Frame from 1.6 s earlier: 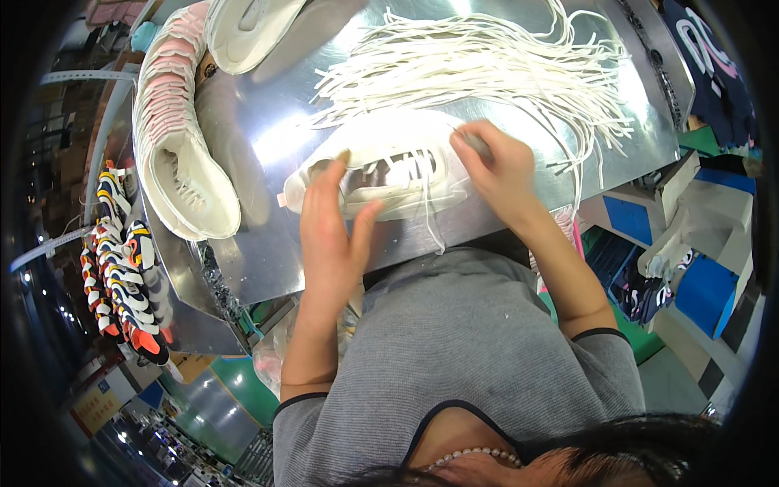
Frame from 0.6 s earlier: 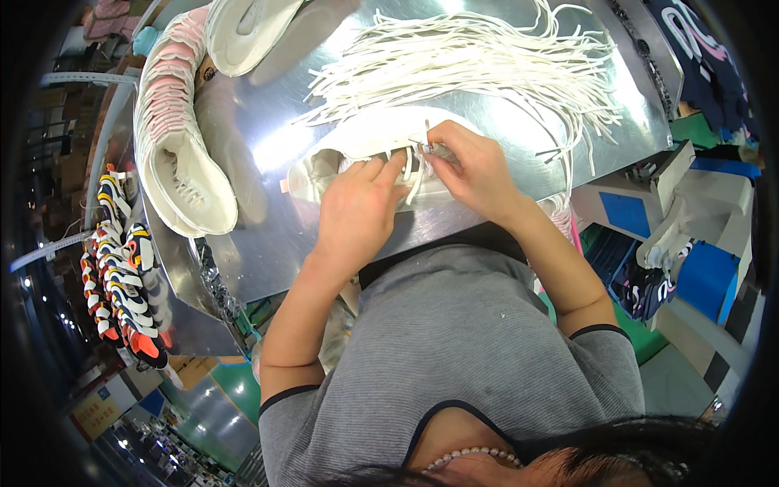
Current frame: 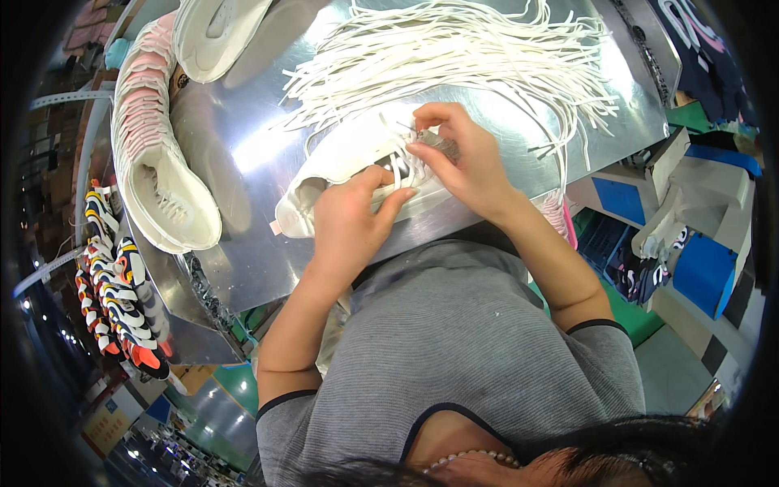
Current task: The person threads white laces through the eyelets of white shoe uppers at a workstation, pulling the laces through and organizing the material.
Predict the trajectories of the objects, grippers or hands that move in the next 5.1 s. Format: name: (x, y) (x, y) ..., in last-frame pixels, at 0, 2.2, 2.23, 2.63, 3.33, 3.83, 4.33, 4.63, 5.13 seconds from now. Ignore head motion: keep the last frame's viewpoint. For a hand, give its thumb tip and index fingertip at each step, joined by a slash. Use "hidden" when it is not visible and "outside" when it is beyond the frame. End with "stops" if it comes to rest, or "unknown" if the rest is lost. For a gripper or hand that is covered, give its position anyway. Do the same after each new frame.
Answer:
white shoe upper with pink heel: (368, 164) (362, 179) (363, 179) (358, 201) (364, 187) (366, 200) (364, 197) (364, 189) (373, 175)
white shoelace: (402, 164) (367, 214) (379, 205) (386, 198) (394, 204) (398, 207) (398, 200) (391, 201) (395, 186)
small lacing awl: (438, 144) hidden hidden (410, 154) (410, 183) (434, 174) (459, 165) hidden hidden
left hand: (407, 193)/(388, 187) (384, 220)/(382, 216) (385, 221)/(383, 216) (366, 207)/(339, 174) (383, 194)/(356, 165) (376, 202)/(359, 171) (380, 205)/(362, 160) (384, 197)/(367, 159) (369, 173)/(363, 146)
right hand: (423, 144)/(423, 129) outside outside (386, 176)/(382, 167) (409, 190)/(418, 184) (403, 183)/(405, 168) (425, 174)/(423, 159) (401, 193)/(389, 187) (398, 226)/(390, 217)

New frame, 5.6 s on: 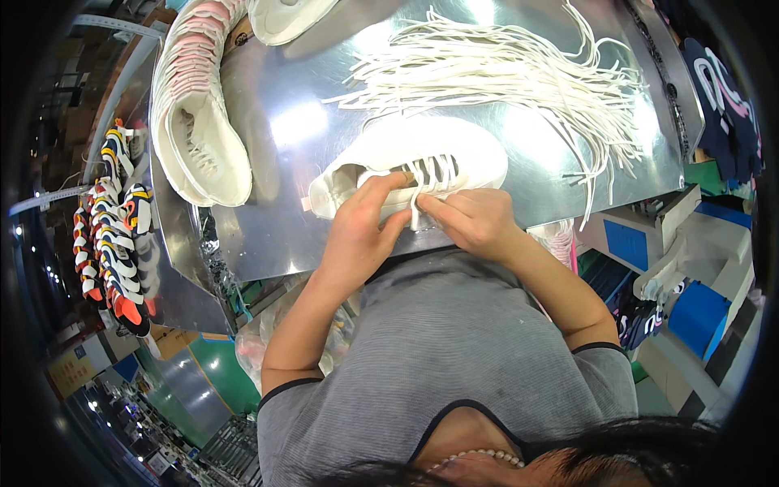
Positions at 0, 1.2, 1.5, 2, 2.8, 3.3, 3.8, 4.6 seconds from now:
white shoe upper with pink heel: (408, 164) (401, 160) (403, 160) (399, 158) (411, 174) (408, 184) (413, 167) (246, 168)
white shoelace: (426, 179) (421, 170) (424, 167) (418, 165) (439, 178) (437, 179) (437, 179) hidden
small lacing awl: hidden (444, 203) (446, 192) (450, 204) (502, 173) (460, 156) (489, 160) (487, 163)
left hand: (408, 212)/(404, 178) (412, 201)/(402, 186) (419, 209)/(407, 189) (416, 198)/(403, 182) (425, 220)/(424, 196) (419, 212)/(405, 184) (416, 201)/(410, 164) (270, 173)/(260, 151)
right hand: (440, 215)/(427, 200) (430, 206)/(431, 199) (423, 193)/(426, 192) (436, 206)/(444, 198) (481, 176)/(481, 170) (450, 162)/(452, 154) (472, 163)/(474, 156) (463, 162)/(460, 157)

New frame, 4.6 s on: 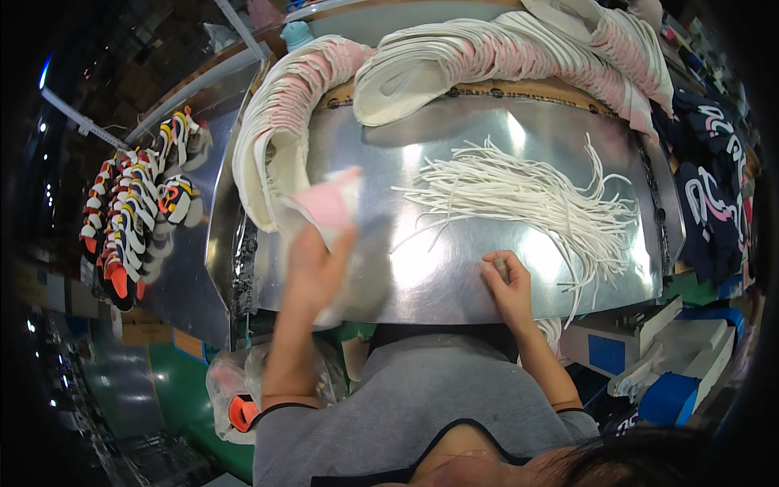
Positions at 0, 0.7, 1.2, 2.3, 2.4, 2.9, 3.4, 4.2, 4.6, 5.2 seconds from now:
white shoe upper with pink heel: (326, 219) (330, 101) hidden hidden hidden hidden hidden hidden hidden hidden
white shoe upper with pink heel: (402, 85) (402, 85) (403, 89) (465, 241) (465, 241) (440, 256) (450, 253) (442, 259) (434, 271) (443, 240)
white shoelace: hidden (420, 224) (687, 297) (506, 308) (490, 295) (481, 274) (479, 265) (470, 288) (470, 284) (470, 274)
small lacing awl: (502, 267) (456, 214) hidden (530, 315) (521, 302) (500, 262) (499, 272) (485, 275) (502, 257) (525, 230)
left hand: (347, 230)/(340, 210) (348, 121)/(325, 108) (359, 120)/(342, 117) (490, 298)/(494, 276) (459, 263)/(463, 242) (473, 234)/(461, 268) (466, 256)/(470, 253) (465, 270)/(467, 264) (464, 273)/(467, 256) (447, 287)/(449, 269)
right hand: (484, 263)/(482, 259) (441, 218)/(435, 206) unknown

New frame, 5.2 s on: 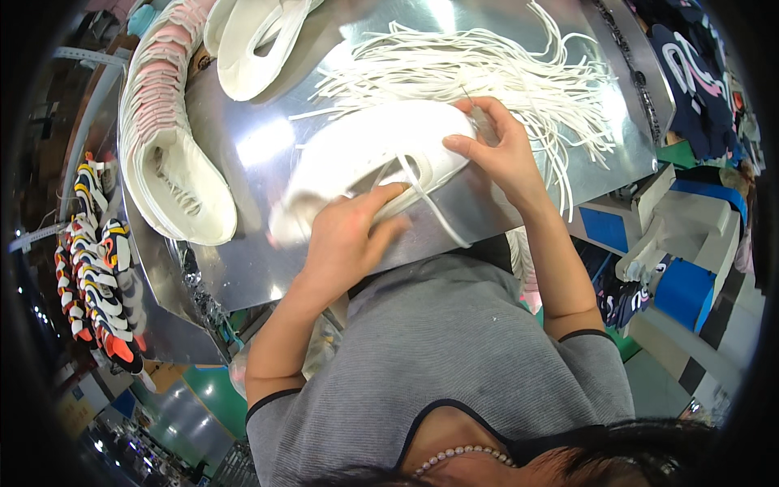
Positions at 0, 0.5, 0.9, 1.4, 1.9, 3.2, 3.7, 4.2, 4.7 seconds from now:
white shoe upper with pink heel: (375, 164) (340, 81) (392, 196) (374, 204) (392, 189) (390, 170) (405, 170) (396, 187) (403, 184)
white shoelace: (424, 195) (396, 166) (486, 249) (434, 190) (426, 178) (441, 217) (441, 217) (431, 227) (433, 216)
small lacing awl: (482, 123) (447, 239) (508, 240) (450, 152) (476, 208) (504, 144) (502, 146) (483, 164) hidden
left hand: (400, 221)/(396, 196) (343, 148)/(348, 118) (407, 220)/(403, 203) (420, 212)/(410, 197) (415, 184)/(409, 180) (409, 198)/(409, 183) (411, 177)/(415, 163) (427, 213)/(425, 214) (419, 180)/(420, 174)
right hand: (445, 139)/(454, 105) (426, 256)/(438, 247) (476, 253)/(479, 245) (417, 157)/(418, 154) (461, 207)/(463, 199) (468, 156)/(487, 129) (463, 163)/(488, 133) (446, 174)/(463, 149) (453, 160)/(458, 158)

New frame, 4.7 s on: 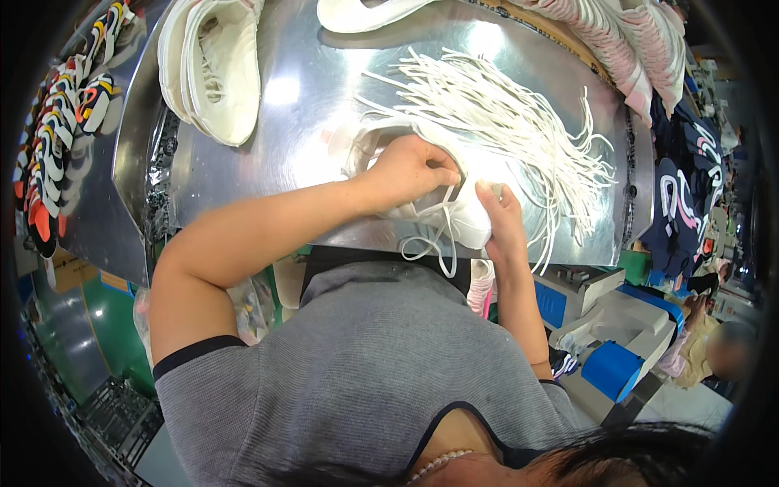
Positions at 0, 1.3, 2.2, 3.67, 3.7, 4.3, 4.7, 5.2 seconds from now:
white shoe upper with pink heel: (426, 180) (439, 158) (409, 168) (429, 165) (426, 166) (428, 160) (439, 161) (440, 157)
white shoelace: (441, 219) (511, 222) (437, 201) (427, 198) (425, 198) (448, 141) (455, 196) (445, 180)
small lacing awl: hidden (511, 182) (465, 185) hidden hidden hidden (508, 165) (459, 209)
left hand: (451, 181)/(449, 178) (477, 214)/(484, 210) (452, 162)/(438, 163) (426, 161)/(427, 148) (426, 165)/(429, 147) (373, 94)/(335, 93) (436, 216)/(441, 210) (433, 186)/(433, 170)
right hand: (478, 180)/(476, 182) (494, 180)/(514, 172) (450, 182)/(468, 162) (470, 159)/(467, 152) (468, 158)/(467, 150) (461, 167)/(478, 147) (500, 159)/(506, 147) (451, 215)/(459, 197)

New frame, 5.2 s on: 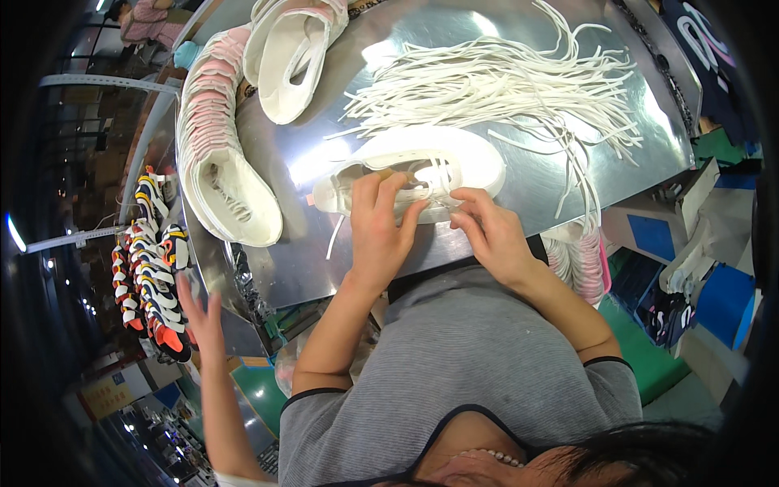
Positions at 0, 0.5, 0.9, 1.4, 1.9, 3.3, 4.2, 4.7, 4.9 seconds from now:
white shoe upper with pink heel: (411, 173) (410, 171) (422, 183) (438, 189) (433, 206) (433, 192) (443, 200) (442, 198) (440, 189)
white shoelace: (432, 189) (432, 185) (442, 198) (461, 210) (468, 205) hidden (447, 201) (434, 201) hidden
small lacing awl: (460, 207) (451, 205) (472, 215) (477, 196) (477, 172) hidden hidden hidden hidden
left hand: (421, 201)/(409, 190) (426, 204)/(413, 193) (437, 216)/(427, 204) (459, 220)/(454, 220) (468, 220)/(436, 169) (441, 216)/(442, 180) (421, 193)/(416, 167) (395, 205)/(399, 172) (401, 197)/(394, 165)
right hand: (454, 217)/(455, 196) (452, 213)/(455, 194) (464, 211)/(471, 201) (469, 208)/(459, 193) (462, 189)/(457, 172) (444, 201)/(449, 189) (457, 184)/(464, 170) (445, 178)/(456, 168) (456, 163)/(463, 149)

